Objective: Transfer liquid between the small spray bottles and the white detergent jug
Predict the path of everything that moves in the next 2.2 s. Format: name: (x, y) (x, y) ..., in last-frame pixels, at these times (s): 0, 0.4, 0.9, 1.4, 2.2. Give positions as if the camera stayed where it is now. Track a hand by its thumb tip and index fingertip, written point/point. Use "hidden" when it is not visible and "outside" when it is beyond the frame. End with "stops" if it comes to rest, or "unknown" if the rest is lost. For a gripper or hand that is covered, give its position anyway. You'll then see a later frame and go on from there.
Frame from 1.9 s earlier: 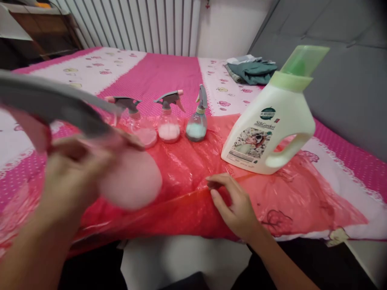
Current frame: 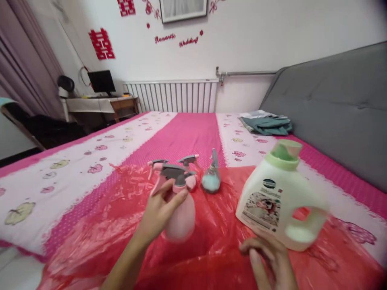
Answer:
pink spray bottle with grey trigger head: (179, 206) (179, 180) (196, 193) (198, 193) (201, 193)
left hand: (188, 183)/(188, 186) (189, 164)/(186, 165) (198, 174)/(196, 176) unknown

